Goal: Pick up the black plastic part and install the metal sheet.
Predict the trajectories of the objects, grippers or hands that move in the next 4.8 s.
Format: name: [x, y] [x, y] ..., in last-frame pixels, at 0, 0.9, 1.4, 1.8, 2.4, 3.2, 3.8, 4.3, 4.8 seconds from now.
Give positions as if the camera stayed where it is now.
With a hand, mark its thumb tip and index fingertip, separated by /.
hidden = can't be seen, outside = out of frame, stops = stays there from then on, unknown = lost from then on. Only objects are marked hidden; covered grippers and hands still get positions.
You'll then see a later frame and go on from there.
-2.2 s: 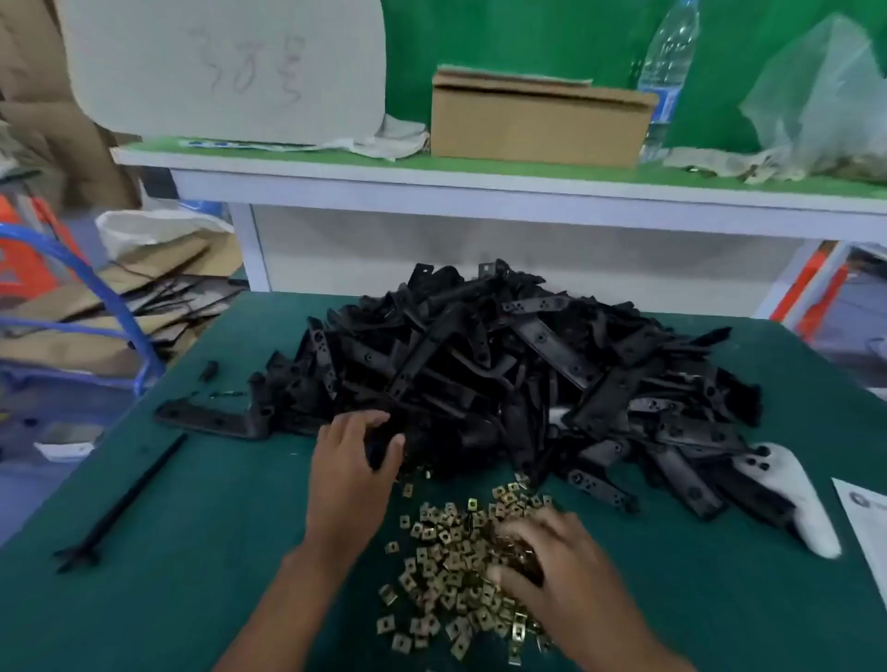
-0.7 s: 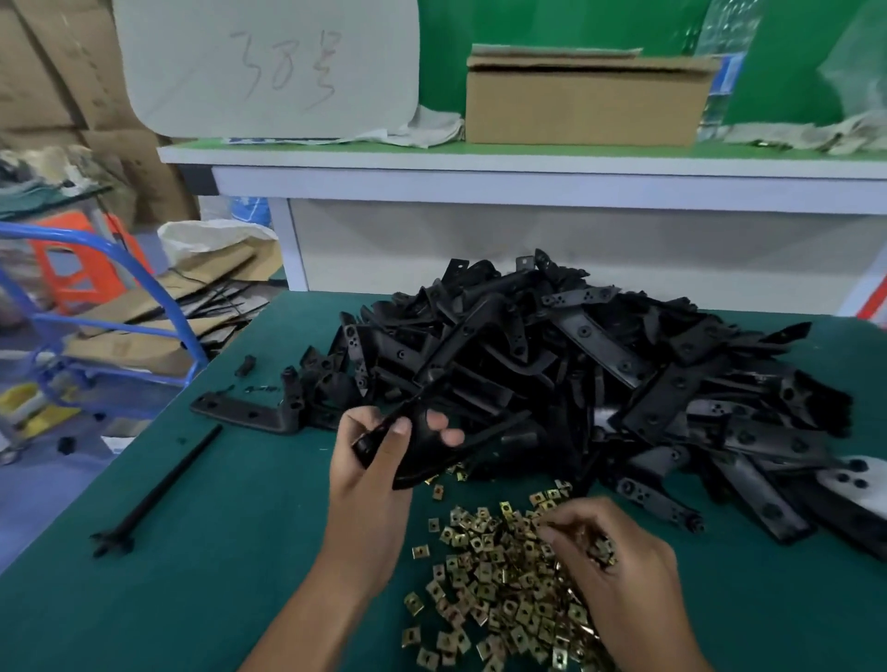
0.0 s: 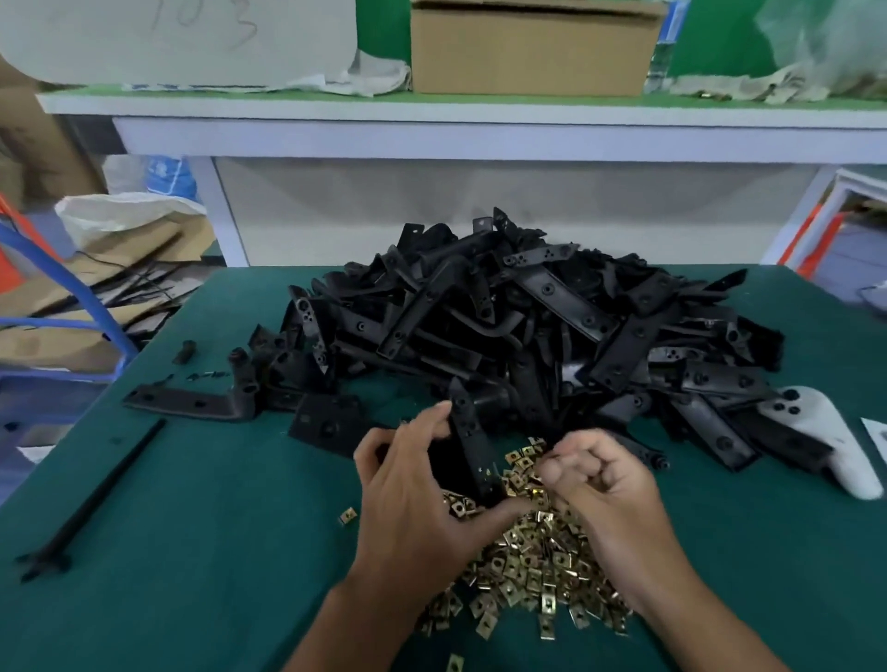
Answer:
black plastic L-shaped bracket: [432, 446] [471, 465] [479, 471] [485, 471] [485, 469] [495, 434] [445, 451] [452, 441] [473, 430]
small brass metal clip: [543, 461] [538, 453] [533, 448] [529, 449] [532, 451] [532, 450] [457, 419] [466, 416] [474, 414]
left hand: [536, 501]/[452, 408] [555, 523]/[471, 406] [569, 539]/[491, 412] [573, 539]/[501, 416] [569, 534]/[501, 416] [574, 530]/[516, 415] [520, 475]/[431, 380] [488, 468]/[443, 380] [516, 485]/[504, 434]
right hand: [540, 464]/[545, 453] [542, 443]/[531, 450] [543, 436]/[524, 452] [536, 446]/[516, 461] [542, 439]/[519, 452] [546, 441]/[527, 469] [515, 494]/[500, 480] [518, 482]/[516, 479] [545, 450]/[525, 448]

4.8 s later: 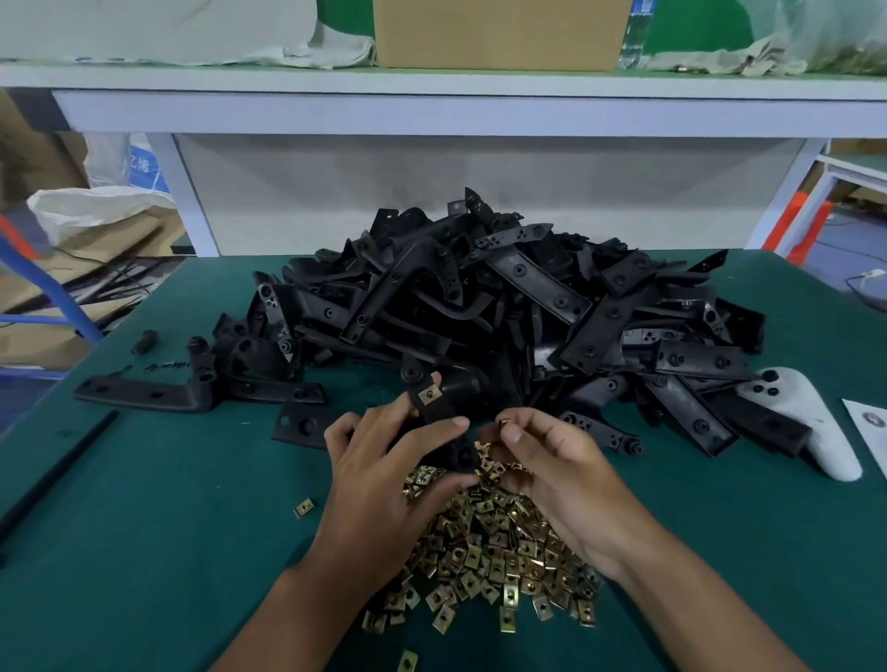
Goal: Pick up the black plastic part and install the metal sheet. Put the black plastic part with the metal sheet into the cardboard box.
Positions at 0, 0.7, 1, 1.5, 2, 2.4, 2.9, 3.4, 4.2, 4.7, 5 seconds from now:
black plastic L-shaped bracket: [430, 413] [431, 434] [429, 437] [425, 438] [416, 435] [466, 407] outside hidden hidden hidden hidden
black plastic L-shaped bracket: [389, 280] [389, 280] [389, 280] [389, 280] [389, 280] [389, 280] [389, 280] [389, 280] [389, 280] [389, 280] [403, 264]
small brass metal clip: [430, 395] [445, 403] [444, 402] [440, 402] [430, 400] [478, 360] outside hidden hidden hidden hidden
small brass metal clip: [502, 425] [488, 435] [483, 438] [476, 439] [455, 442] [519, 399] hidden hidden hidden hidden hidden
left hand: [473, 469]/[462, 416] [487, 489]/[420, 371] [487, 489]/[416, 366] [483, 475]/[412, 365] [472, 463]/[402, 368] [481, 453]/[439, 360] outside outside [390, 432]/[396, 452] [391, 359]/[374, 347] [407, 305]/[382, 272]
right hand: [506, 432]/[486, 431] [495, 446]/[487, 431] [489, 442]/[483, 427] [493, 446]/[483, 430] [462, 470]/[461, 426] [524, 426]/[529, 390] unknown

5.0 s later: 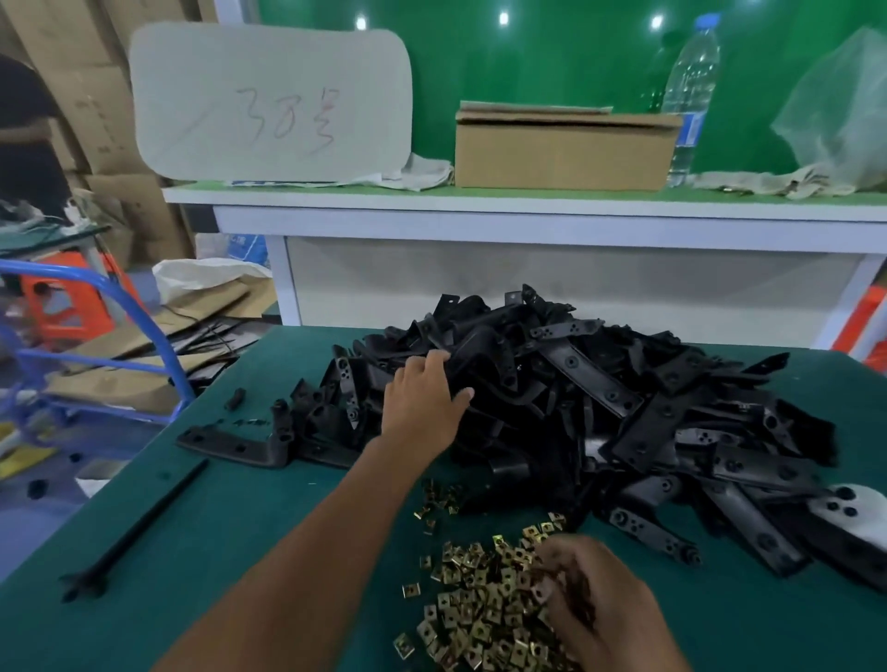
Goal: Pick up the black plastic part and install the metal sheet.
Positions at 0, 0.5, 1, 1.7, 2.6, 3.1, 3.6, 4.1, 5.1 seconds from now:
black plastic L-shaped bracket: [464, 349] [416, 375] [488, 524] [457, 553] [509, 602] [507, 595] [512, 600] [511, 604] [455, 542]
small brass metal clip: hidden hidden hidden [553, 566] [528, 584] [530, 582] [525, 582] [519, 591] [461, 530]
left hand: [466, 387]/[445, 355] [396, 424]/[412, 412] [447, 531]/[451, 500] [451, 552]/[437, 584] [510, 601]/[494, 594] [502, 593]/[488, 592] [506, 600]/[495, 593] [506, 603]/[492, 600] [459, 542]/[448, 536]
right hand: [533, 584]/[526, 566] [559, 546]/[546, 517] [589, 534]/[576, 522] [571, 554]/[549, 562] [535, 577]/[523, 563] [539, 578]/[534, 565] [534, 578]/[532, 567] [534, 581]/[525, 567] [545, 581]/[537, 545]

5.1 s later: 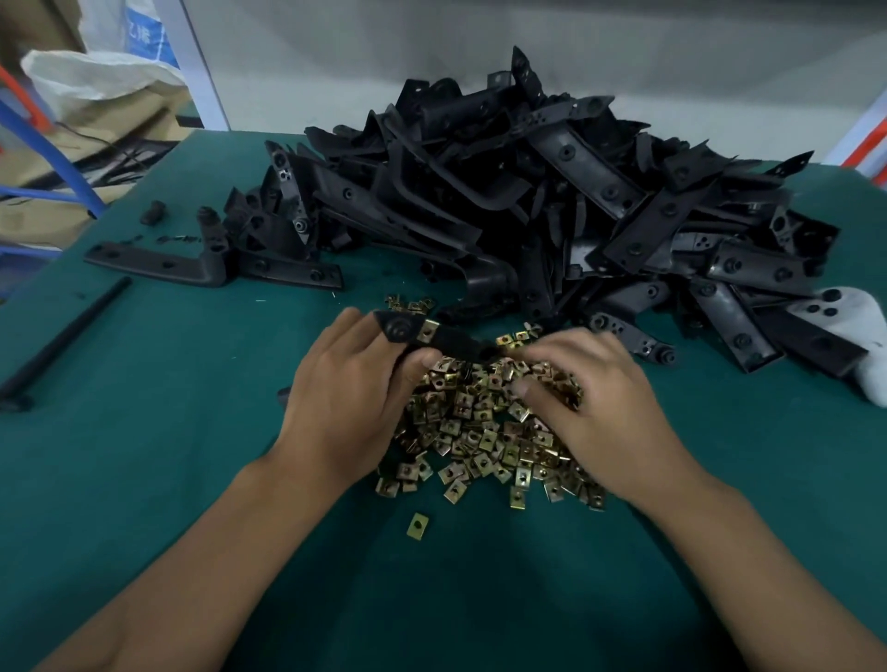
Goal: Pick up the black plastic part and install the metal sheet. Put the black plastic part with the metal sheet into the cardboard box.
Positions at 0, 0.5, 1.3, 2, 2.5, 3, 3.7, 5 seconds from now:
black plastic L-shaped bracket: [423, 346] [426, 344] [439, 381] [438, 361] [445, 368] [440, 368] [475, 353] hidden
small brass metal clip: [428, 331] [429, 332] [453, 371] [439, 342] [447, 347] [441, 344] [463, 324] hidden
small brass metal clip: hidden hidden [516, 356] [516, 352] [504, 367] [495, 367] [518, 348] hidden
left hand: [426, 339]/[415, 341] [427, 338]/[418, 341] [468, 386]/[446, 367] [455, 364]/[441, 354] [464, 375]/[449, 363] [459, 369]/[438, 367] [462, 361]/[464, 353] [778, 458]/[760, 432]
right hand: [518, 377]/[511, 347] [496, 408]/[497, 380] [521, 366]/[528, 351] [528, 361]/[527, 339] [516, 373]/[512, 366] [517, 369]/[503, 360] [525, 376]/[531, 326] unknown

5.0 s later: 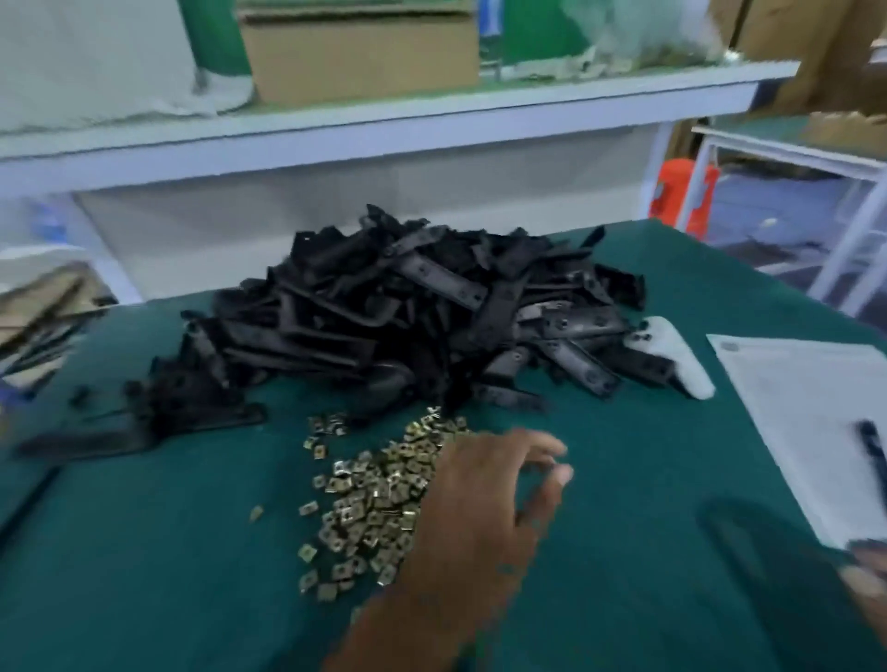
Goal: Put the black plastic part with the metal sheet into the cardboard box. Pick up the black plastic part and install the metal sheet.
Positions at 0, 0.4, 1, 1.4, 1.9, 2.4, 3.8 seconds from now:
black plastic L-shaped bracket: [499, 308] [490, 317] [508, 271] [280, 431] [327, 489] [348, 513] [348, 541]
small brass metal clip: hidden hidden hidden hidden hidden [402, 428] [385, 455]
left hand: [564, 470]/[562, 453] [279, 444]/[299, 442] [300, 442]/[314, 438] [240, 422]/[259, 436] [288, 439]/[290, 431] [343, 459]/[348, 432] [367, 471]/[372, 459]

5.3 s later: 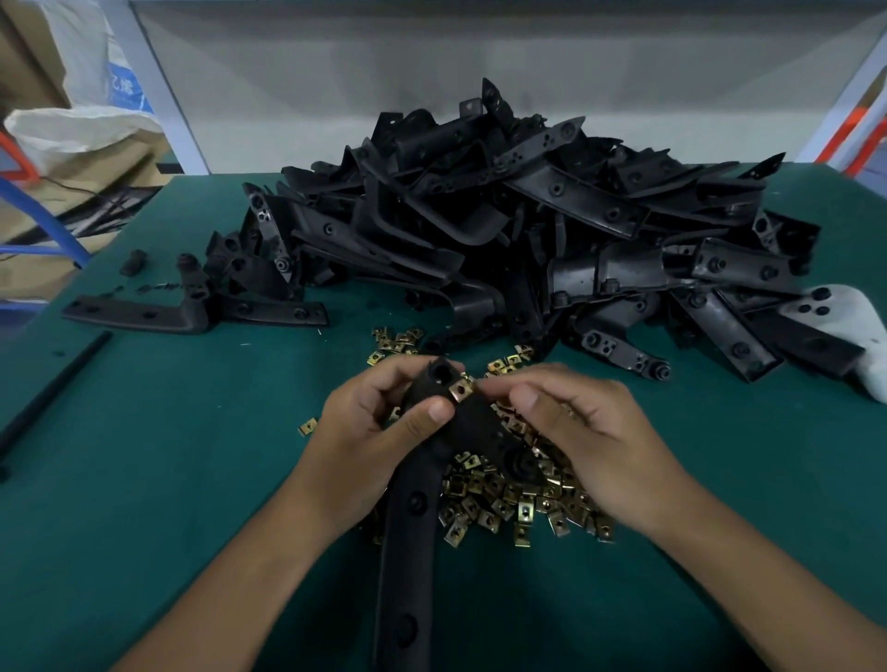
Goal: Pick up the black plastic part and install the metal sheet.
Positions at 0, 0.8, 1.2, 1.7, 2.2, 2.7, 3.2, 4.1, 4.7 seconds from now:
black plastic L-shaped bracket: [420, 478] [422, 460] [421, 458] [415, 472] [416, 484] [410, 481] [415, 489] [412, 482] [429, 535]
small brass metal clip: [462, 389] [435, 371] [433, 362] [451, 381] [441, 388] [433, 382] [436, 386] [424, 375] [480, 439]
small brass metal clip: hidden hidden [516, 371] [493, 411] [494, 412] [495, 411] [490, 413] [473, 410] [521, 501]
left hand: [452, 405]/[457, 374] [438, 379]/[432, 357] [417, 379]/[433, 347] [444, 385]/[452, 384] [478, 445]/[443, 405] [478, 439]/[441, 399] [475, 442]/[444, 409] [468, 424]/[440, 394] [512, 499]/[482, 444]
right hand: [513, 390]/[480, 379] [511, 402]/[512, 399] [527, 382]/[511, 354] [501, 412]/[495, 397] [504, 416]/[499, 404] [508, 411]/[492, 400] [500, 411]/[488, 399] [507, 406]/[475, 388] [481, 427]/[489, 462]

